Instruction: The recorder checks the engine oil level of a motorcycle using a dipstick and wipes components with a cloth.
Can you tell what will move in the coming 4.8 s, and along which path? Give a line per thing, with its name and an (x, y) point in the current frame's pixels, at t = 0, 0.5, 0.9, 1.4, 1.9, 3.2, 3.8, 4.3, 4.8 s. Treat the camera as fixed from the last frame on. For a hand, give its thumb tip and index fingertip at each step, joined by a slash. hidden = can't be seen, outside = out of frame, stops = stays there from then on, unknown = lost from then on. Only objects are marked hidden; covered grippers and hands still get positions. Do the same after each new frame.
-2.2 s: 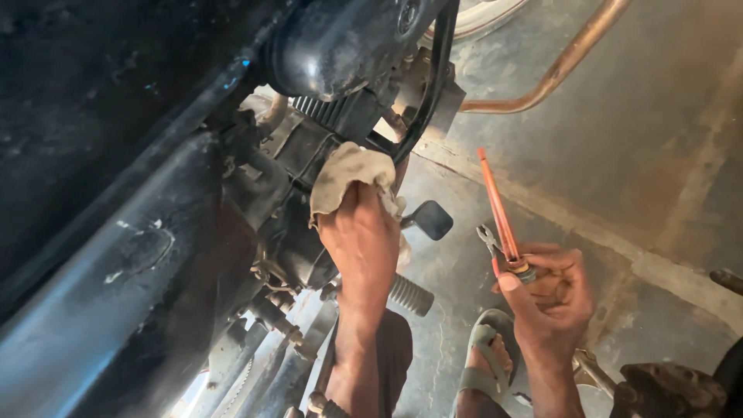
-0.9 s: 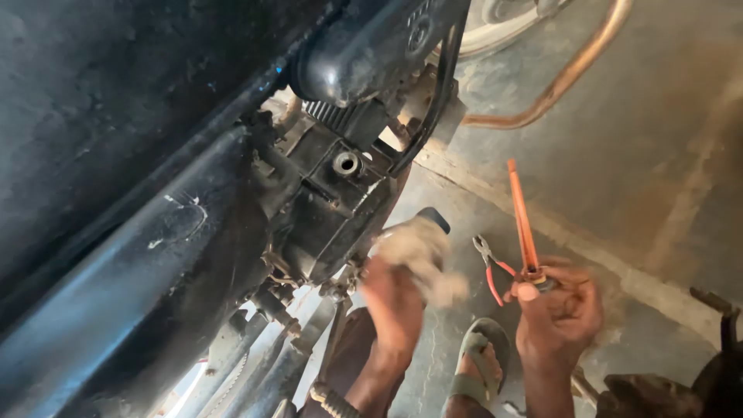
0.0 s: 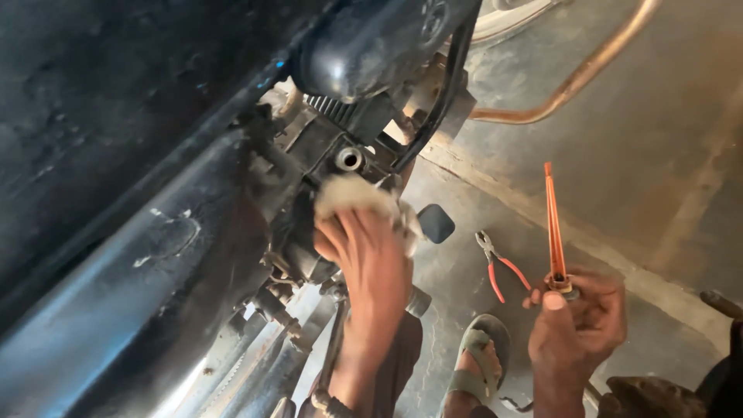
orange oil dipstick: (555, 235) (553, 236) (561, 234) (559, 232) (565, 235) (513, 222) (493, 224) (502, 280) (502, 284)
beige cloth rag: (362, 203) (367, 173) (368, 224) (366, 180) (362, 179) (521, 256) (503, 255) (470, 228) (482, 263)
left hand: (392, 234)/(366, 203) (398, 196)/(368, 172) (370, 244)/(355, 211) (412, 210)/(374, 182) (412, 218)/(381, 184) (535, 265)/(537, 253) (505, 263)/(510, 243) (483, 228)/(483, 220) (485, 277)/(483, 248)
right hand: (550, 292)/(570, 286) (553, 294)/(573, 287) (560, 292)/(579, 286) (557, 292)/(577, 285) (561, 295)/(584, 288) (534, 288)/(512, 278) (556, 290)/(524, 283) (558, 306)/(517, 314) (547, 287)/(511, 284)

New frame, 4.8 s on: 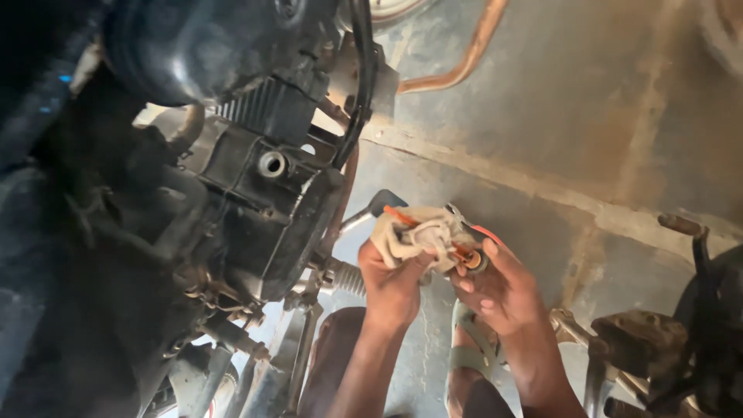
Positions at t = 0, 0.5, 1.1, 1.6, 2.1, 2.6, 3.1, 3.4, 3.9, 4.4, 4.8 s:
orange oil dipstick: (453, 251) (356, 201) (237, 158) (239, 165) (241, 171) (237, 173) (224, 151) (271, 132) (338, 124) (355, 131) (383, 138)
beige cloth rag: (420, 237) (381, 254) (383, 240) (384, 237) (387, 237) (383, 240) (360, 245) (362, 248) (363, 256) (355, 233) (352, 245)
left hand: (426, 250)/(418, 222) (382, 260)/(382, 245) (388, 259)/(374, 248) (388, 257)/(375, 245) (391, 257)/(374, 245) (389, 255)/(374, 244) (372, 246)/(358, 228) (373, 247)/(359, 229) (357, 257)/(346, 235) (359, 237)/(344, 202) (312, 205)/(350, 233)
right hand: (495, 243)/(461, 249) (412, 215)/(416, 175) (302, 149)/(244, 122) (273, 171)/(217, 151) (255, 189)/(232, 156) (249, 186)/(231, 162) (259, 137)/(240, 101) (309, 108)/(308, 78) (383, 88)/(392, 67) (403, 93)/(413, 61) (438, 99)/(445, 75)

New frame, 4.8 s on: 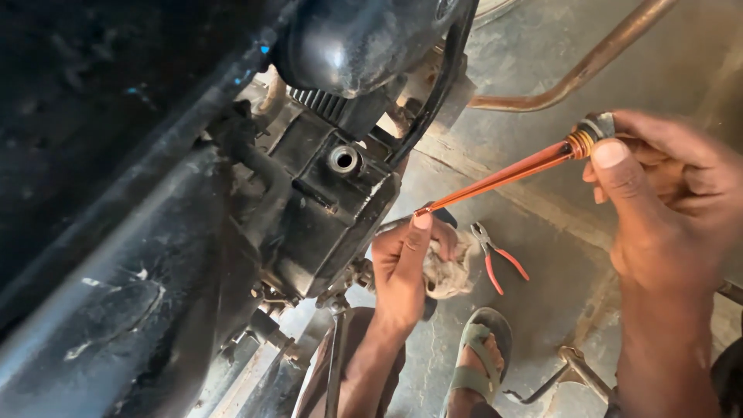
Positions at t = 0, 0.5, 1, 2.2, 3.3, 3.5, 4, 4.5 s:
orange oil dipstick: (520, 171) (516, 180) (530, 176) (560, 189) (482, 224) (506, 230) (501, 223) (502, 244)
beige cloth rag: (450, 267) (446, 264) (446, 264) (478, 220) (440, 203) (455, 215) (445, 210) (448, 208)
left hand: (419, 219)/(446, 253) (424, 217)/(439, 252) (425, 218)/(441, 250) (477, 228)/(484, 214) (441, 216)/(405, 162) (443, 212)/(412, 164) (444, 220)/(409, 172) (429, 248)/(426, 227)
right hand: (607, 150)/(613, 125) (590, 158)/(604, 129) (614, 150)/(622, 125) (625, 178)/(650, 160) (475, 232)/(449, 209) (466, 242)/(469, 230) (460, 223)/(476, 214) (450, 176)/(440, 175)

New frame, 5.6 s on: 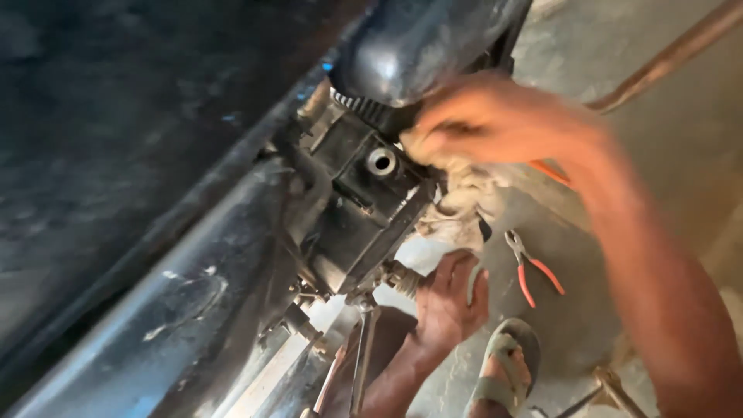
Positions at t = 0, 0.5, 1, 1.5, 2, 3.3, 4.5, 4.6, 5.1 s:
orange oil dipstick: (546, 171) (484, 219) (427, 265) hidden hidden (434, 253) hidden hidden hidden
beige cloth rag: (462, 192) (376, 139) (390, 170) (404, 199) (417, 227) hidden (417, 232) (407, 219) (407, 216)
left hand: (486, 273)/(478, 258) (486, 273)/(477, 259) (484, 275)/(476, 260) (485, 268)/(476, 267) (485, 274)/(475, 273) (482, 281)/(471, 283) (489, 272)/(478, 274) (488, 269)/(477, 271) (488, 267)/(478, 267)
right hand: (426, 149)/(418, 138) (373, 168)/(371, 156) (379, 170)/(386, 162) (426, 149)/(408, 144) (400, 162)/(382, 152) (365, 198)/(354, 188) (344, 178)/(319, 147) (358, 172)/(339, 153) (353, 165)/(341, 148)

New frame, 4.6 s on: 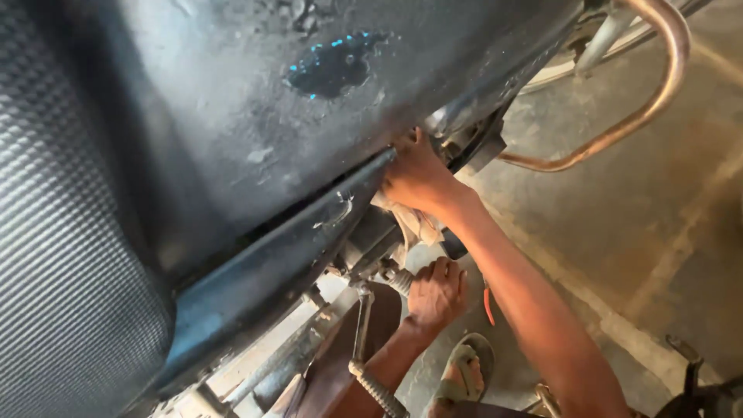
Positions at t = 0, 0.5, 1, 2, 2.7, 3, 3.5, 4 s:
beige cloth rag: (410, 221) (412, 217) (415, 173) (439, 168) (421, 188) (415, 246) (395, 244) (407, 198)
left hand: (464, 274)/(456, 275) (464, 271)/(456, 271) (468, 277)/(465, 259) (463, 277)/(459, 264) (464, 275)/(458, 269) (464, 275)/(458, 273) (462, 278)/(458, 271) (471, 281)/(466, 269)
right hand: (379, 179)/(367, 162) (378, 172)/(371, 158) (376, 213)/(375, 174) (358, 188)/(357, 176) (379, 235)/(367, 213) (364, 289)/(351, 265) (432, 258)/(422, 251) (411, 246)/(407, 222)

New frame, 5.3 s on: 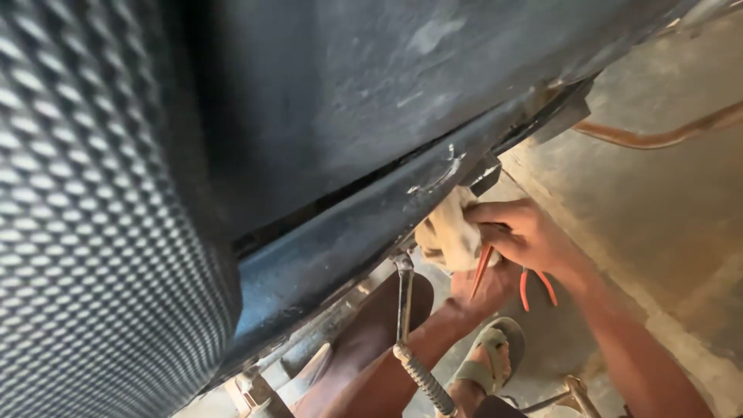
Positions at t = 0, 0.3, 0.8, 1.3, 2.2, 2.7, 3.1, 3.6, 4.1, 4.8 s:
orange oil dipstick: (484, 258) (448, 290) (542, 231) hidden hidden (517, 201) (518, 208) (518, 217) (518, 225) (460, 218)
beige cloth rag: (448, 232) (399, 273) (511, 211) (502, 175) (514, 167) (513, 160) (482, 131) (483, 133) (508, 168) (480, 219)
left hand: (512, 267)/(512, 255) (509, 268)/(507, 260) (525, 270)/(521, 271) (516, 283)/(508, 268) (502, 271)/(504, 258) (529, 268)/(518, 274) (521, 279)/(515, 259) (520, 276)/(517, 260) (533, 267)/(521, 273) (522, 272)/(512, 275)
right hand: (478, 234)/(462, 222) (426, 262)/(404, 249) (541, 194)/(531, 182) (483, 210)/(487, 168) (478, 187)/(490, 156) (536, 149)/(532, 118) (490, 181)/(492, 144) (486, 179)/(489, 147) (538, 184)/(527, 154) (488, 207)/(483, 208)

